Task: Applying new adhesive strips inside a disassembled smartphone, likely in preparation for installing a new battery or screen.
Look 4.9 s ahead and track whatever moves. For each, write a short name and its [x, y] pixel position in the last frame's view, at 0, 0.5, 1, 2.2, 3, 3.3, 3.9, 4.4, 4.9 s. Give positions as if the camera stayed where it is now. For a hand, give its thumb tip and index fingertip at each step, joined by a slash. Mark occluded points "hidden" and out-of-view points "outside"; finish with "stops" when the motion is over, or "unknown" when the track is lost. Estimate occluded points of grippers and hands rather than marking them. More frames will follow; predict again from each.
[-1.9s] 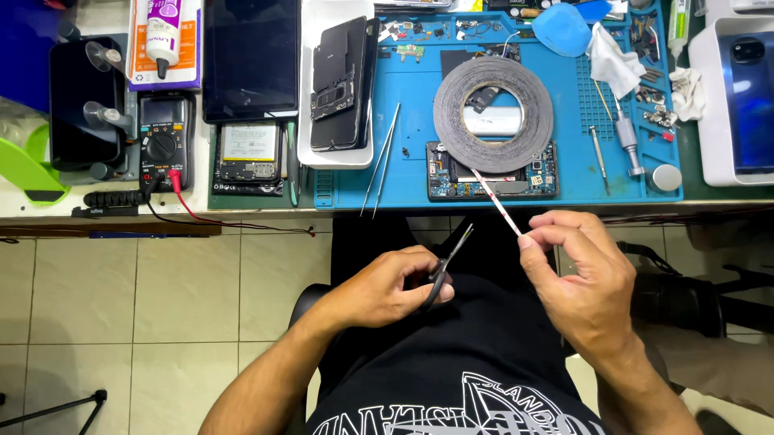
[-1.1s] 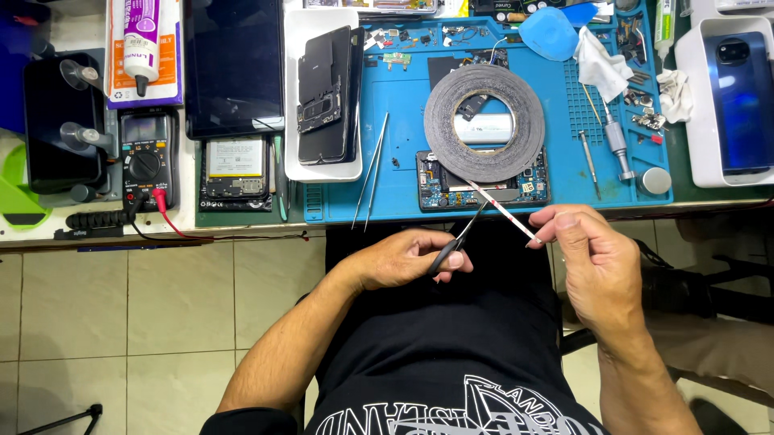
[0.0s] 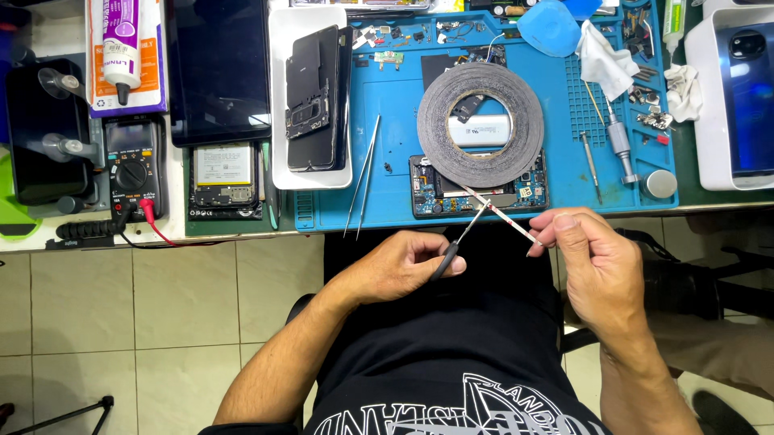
grey roll of adhesive tape: [480, 124] [480, 124] [480, 124] [480, 124] [478, 125] [482, 108] [403, 115] [362, 71] [358, 15]
black-handled scissors: [453, 248] [454, 247] [453, 247] [457, 248] [306, 214] [230, 109] [218, 88] [216, 99] [216, 99]
thin white-backed adhesive strip: [514, 225] [514, 225] [513, 222] [552, 198] [492, 70] [464, 11] [349, 66] [313, 92] [297, 12]
left hand: [465, 264]/[436, 276] [466, 263]/[435, 275] [464, 262]/[433, 273] [465, 269]/[438, 274] [315, 239]/[284, 255] [228, 138]/[198, 159] [230, 112]/[214, 128] [247, 205]/[254, 194] [258, 196]/[257, 179]
right hand: [564, 214]/[539, 248] [569, 211]/[545, 243] [535, 242]/[536, 242] [570, 236]/[574, 220] [451, 181]/[446, 90] [459, 183]/[478, 64] [397, 194]/[378, 104] [357, 157]/[322, 102] [357, 94]/[332, 23]

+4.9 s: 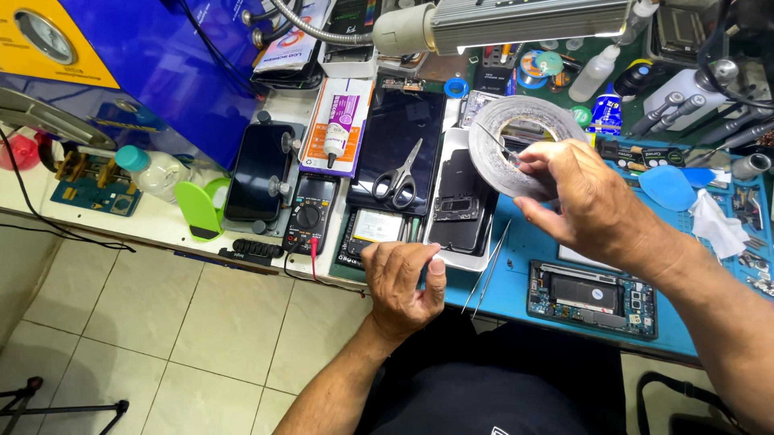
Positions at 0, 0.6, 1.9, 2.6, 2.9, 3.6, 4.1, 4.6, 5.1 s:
grey roll of adhesive tape: [527, 147] [501, 117] [430, 119] [436, 126] [463, 132] [480, 125] [429, 112] [420, 110] [421, 126]
thin white-backed adhesive strip: [497, 141] [467, 114] [392, 109] [393, 119] [420, 129] [448, 115] [400, 115] [440, 124] [491, 137]
left hand: [437, 263]/[435, 249] [433, 260]/[431, 242] [429, 254]/[430, 240] [430, 255]/[431, 240] [430, 255]/[432, 239] [433, 250]/[434, 236] [430, 247]/[432, 234] [426, 248]/[427, 233] [431, 255]/[429, 238]
right hand: [521, 204]/[526, 155] [490, 167]/[491, 129] [426, 161]/[424, 127] [430, 176]/[430, 139] [451, 183]/[452, 145] [467, 170]/[472, 132] [427, 160]/[424, 124] [425, 154]/[412, 117] [523, 189]/[523, 158]

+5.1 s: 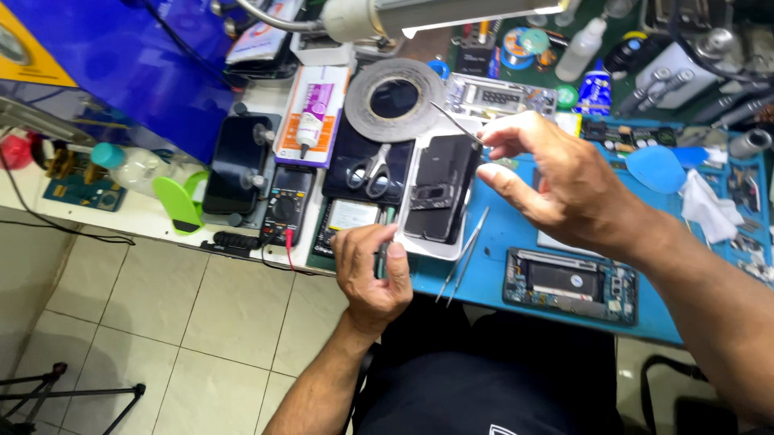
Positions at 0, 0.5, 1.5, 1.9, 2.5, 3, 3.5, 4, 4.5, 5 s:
thin white-backed adhesive strip: [455, 122] [586, 275] [564, 266] [563, 266] [561, 265] [562, 265] [561, 265] [564, 266] stops
left hand: [394, 247]/[394, 229] [532, 284]/[530, 277] [502, 268]/[503, 261] [500, 269]/[501, 263] [498, 268]/[499, 262] [509, 270]/[507, 265] [511, 268]/[509, 263] [517, 275]/[536, 263] [525, 274]/[544, 265] [517, 274]/[536, 270]
right hand: [488, 177]/[490, 144] [625, 289]/[621, 298] [595, 267]/[598, 274] [594, 266]/[599, 274] [591, 265]/[598, 274] [591, 265]/[598, 273] [589, 265]/[597, 274] [589, 262]/[598, 272] [589, 263]/[599, 272] [590, 263]/[596, 278]

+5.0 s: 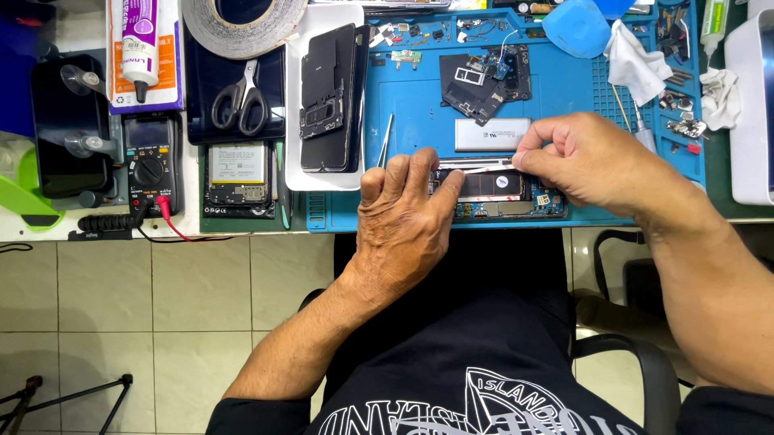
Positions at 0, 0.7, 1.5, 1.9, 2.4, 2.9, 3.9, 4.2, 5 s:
thin white-backed adhesive strip: [487, 169] [486, 171] [482, 171] [483, 171] [482, 171] [483, 171] [476, 170] [482, 171] [513, 170]
left hand: [430, 191]/[450, 182] [429, 192]/[448, 182] [428, 192]/[447, 184] [425, 193]/[444, 186] [430, 197]/[451, 173] [433, 196]/[451, 174] [432, 192]/[454, 171] [433, 193]/[454, 171] [480, 184]/[503, 169]
right hand: [514, 160]/[522, 176] [519, 167]/[526, 176] [520, 166]/[529, 174] [522, 165]/[535, 169] [522, 164]/[544, 173] [521, 163]/[547, 176] [509, 197]/[489, 171] [531, 188]/[507, 169] [544, 190]/[519, 170]

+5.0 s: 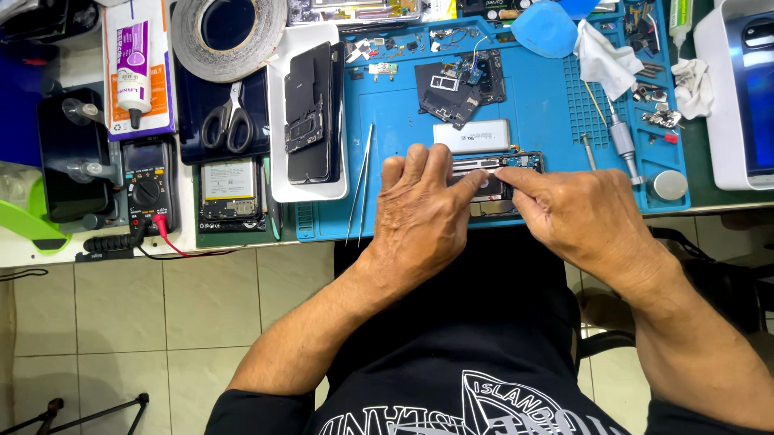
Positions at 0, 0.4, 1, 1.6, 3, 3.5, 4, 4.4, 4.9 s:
thin white-backed adhesive strip: [489, 172] [461, 174] [469, 174] stops
metal tweezers: [362, 186] [362, 186] [362, 186] [362, 186] [514, 166] [636, 183] [604, 170] [597, 166] [598, 166]
left hand: [459, 187]/[480, 171] [421, 195]/[435, 178] [426, 199]/[455, 187] [458, 206]/[471, 207] [480, 190]/[505, 124] [455, 172]/[453, 137] [459, 215]/[427, 162] stops
right hand: [526, 189]/[500, 171] [505, 194]/[490, 170] [516, 196]/[496, 182] [501, 207]/[487, 210] [445, 249]/[443, 233] [578, 176]/[571, 174] [559, 159]/[559, 158] stops

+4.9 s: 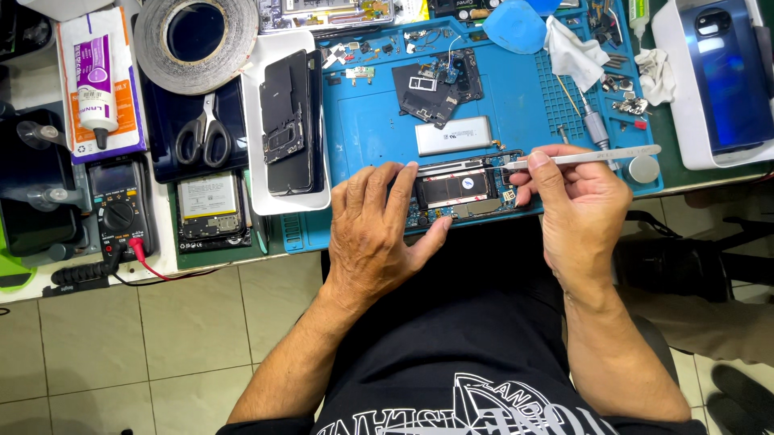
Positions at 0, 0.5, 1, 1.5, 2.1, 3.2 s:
metal tweezers: [580, 157] [581, 157] [578, 158] [580, 157] [579, 148] [619, 147]
right hand: [536, 153]/[537, 152] [535, 152]/[536, 152] [533, 152]/[534, 152] [532, 152]/[534, 151] [536, 148]/[536, 147] [559, 149]/[557, 146]

